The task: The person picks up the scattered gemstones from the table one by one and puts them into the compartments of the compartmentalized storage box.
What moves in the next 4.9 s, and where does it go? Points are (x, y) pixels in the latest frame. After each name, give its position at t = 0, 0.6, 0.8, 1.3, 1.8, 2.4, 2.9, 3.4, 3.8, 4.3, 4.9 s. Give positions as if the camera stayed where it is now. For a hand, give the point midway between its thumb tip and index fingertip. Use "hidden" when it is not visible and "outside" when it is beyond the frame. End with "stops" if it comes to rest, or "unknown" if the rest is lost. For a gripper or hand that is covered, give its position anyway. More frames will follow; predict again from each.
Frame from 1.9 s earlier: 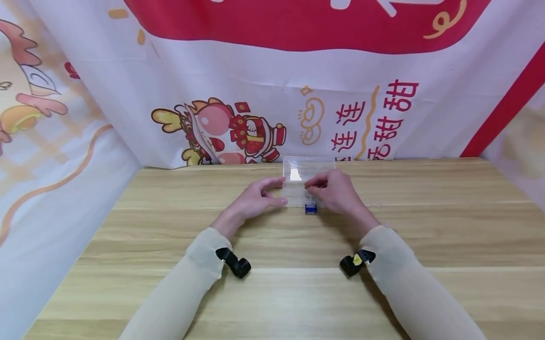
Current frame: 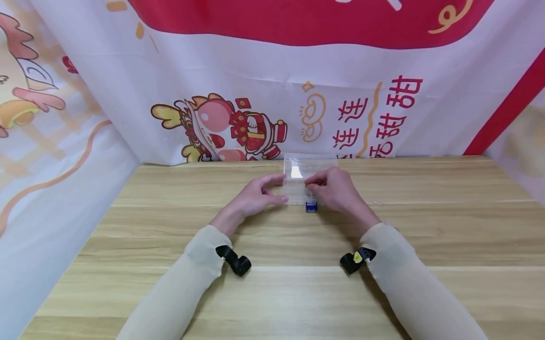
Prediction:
right hand: (303, 186) (302, 186) (303, 186) (303, 186) (307, 184) (340, 178) (360, 185) (369, 195) (372, 200) (373, 202) (368, 195)

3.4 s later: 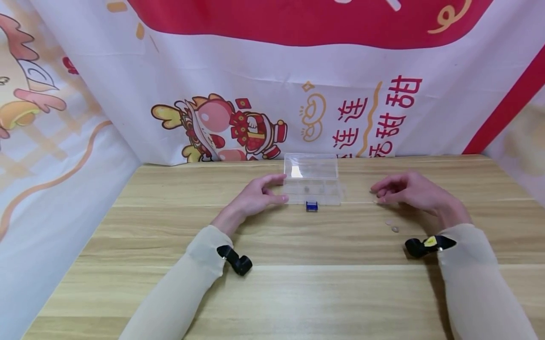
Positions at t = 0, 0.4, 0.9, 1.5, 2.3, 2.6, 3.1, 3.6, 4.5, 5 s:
tiny clear gemstone: (376, 198) (376, 198) (377, 201) (373, 198) (356, 180) (350, 173) (336, 171) (320, 178) (306, 181) (296, 182)
right hand: (369, 194) (372, 199) (372, 201) (368, 195) (354, 176) (346, 170) (331, 169) (317, 177) (302, 180) (293, 182)

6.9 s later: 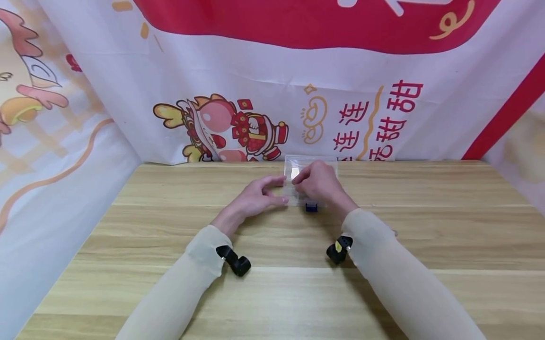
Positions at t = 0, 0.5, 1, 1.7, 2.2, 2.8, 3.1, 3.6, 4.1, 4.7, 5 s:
tiny pale gemstone: hidden hidden hidden hidden hidden (375, 205) (375, 205) (372, 205) (372, 204) (363, 194) (357, 192)
right hand: (290, 186) (291, 186) (290, 185) (320, 177) (349, 185) (368, 203) (366, 202) (366, 204) (367, 202) (359, 195) (353, 192)

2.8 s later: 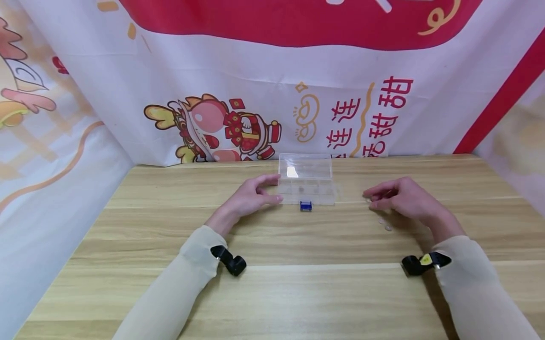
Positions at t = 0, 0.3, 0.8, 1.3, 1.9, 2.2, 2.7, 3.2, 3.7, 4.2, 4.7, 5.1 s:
tiny pale gemstone: (369, 202) (369, 202) (366, 201) (366, 200) (356, 191) (351, 189) (342, 188) (336, 187) (333, 189) stops
right hand: (361, 200) (360, 199) (360, 200) (361, 199) (352, 192) (346, 189) (339, 188) (332, 188) (329, 188) stops

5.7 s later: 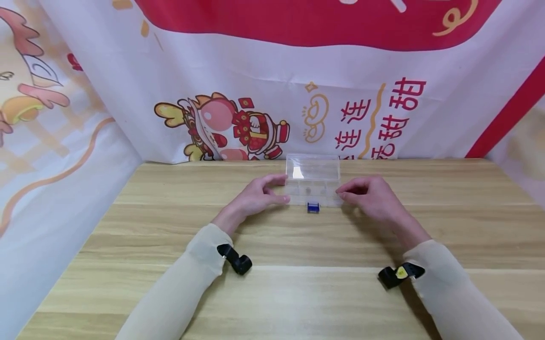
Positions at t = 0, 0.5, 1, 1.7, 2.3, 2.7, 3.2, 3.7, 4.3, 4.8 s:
right hand: (335, 194) (335, 194) (334, 195) (335, 195) (335, 196) (335, 196) (334, 196) (334, 196) (347, 196) (377, 202)

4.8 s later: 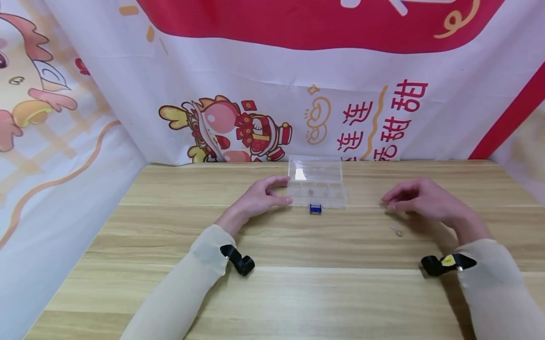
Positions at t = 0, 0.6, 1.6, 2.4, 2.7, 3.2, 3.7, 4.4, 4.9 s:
small translucent gemstone: (393, 226) (393, 226) (384, 216) (362, 191) (354, 189) (340, 190) (333, 192) (328, 194) (327, 195)
right hand: (379, 203) (384, 220) (379, 214) (356, 190) (349, 189) (334, 190) (328, 192) (325, 196) (325, 197)

